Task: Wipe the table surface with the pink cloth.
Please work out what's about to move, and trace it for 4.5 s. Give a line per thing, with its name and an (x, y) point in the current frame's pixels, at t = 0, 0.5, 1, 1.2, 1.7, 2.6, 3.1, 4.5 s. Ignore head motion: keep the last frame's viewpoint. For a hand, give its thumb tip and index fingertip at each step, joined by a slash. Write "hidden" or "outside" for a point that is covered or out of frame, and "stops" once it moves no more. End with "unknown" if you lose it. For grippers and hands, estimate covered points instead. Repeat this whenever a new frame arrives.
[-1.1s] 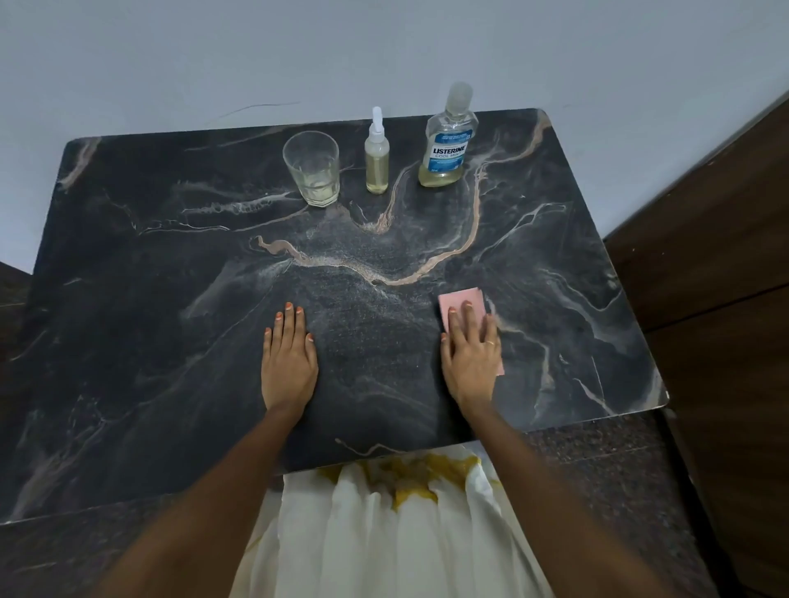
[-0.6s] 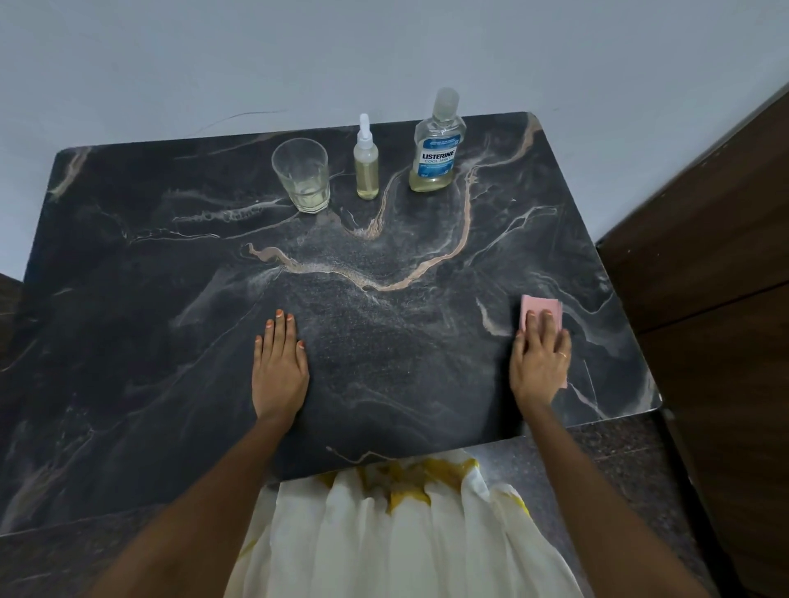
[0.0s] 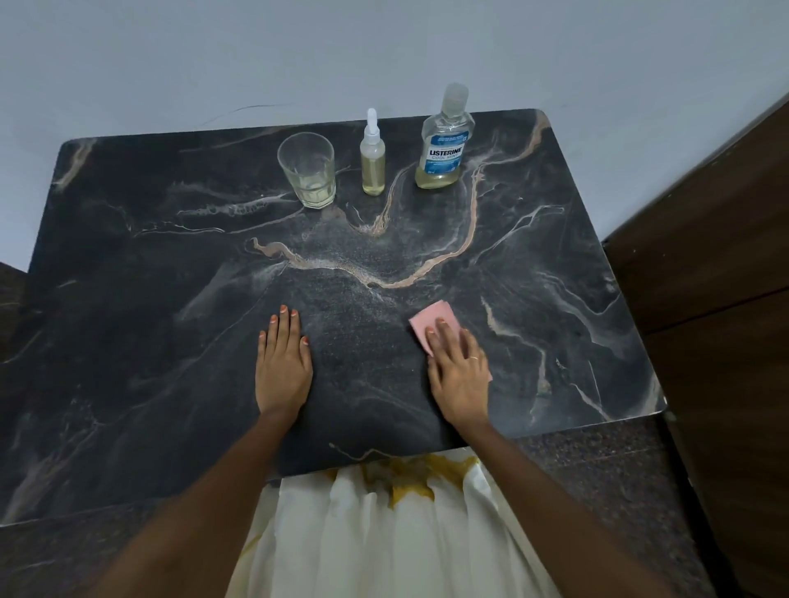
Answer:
pink folded cloth: (448, 340) (408, 344) (457, 359) (499, 344) (445, 316) (400, 321) (343, 285) (252, 200)
left hand: (301, 340)/(289, 311) (301, 339)/(289, 311) (300, 340)/(288, 311) (301, 340)/(289, 311) (302, 340)/(289, 312) (388, 327)/(372, 301) (323, 291)/(315, 275) (232, 212)/(225, 189)
right hand: (432, 362)/(432, 332) (382, 362)/(391, 332) (439, 375)/(440, 346) (478, 352)/(485, 323) (422, 321)/(432, 294) (419, 313)/(420, 300) (358, 276)/(363, 268) (274, 216)/(270, 196)

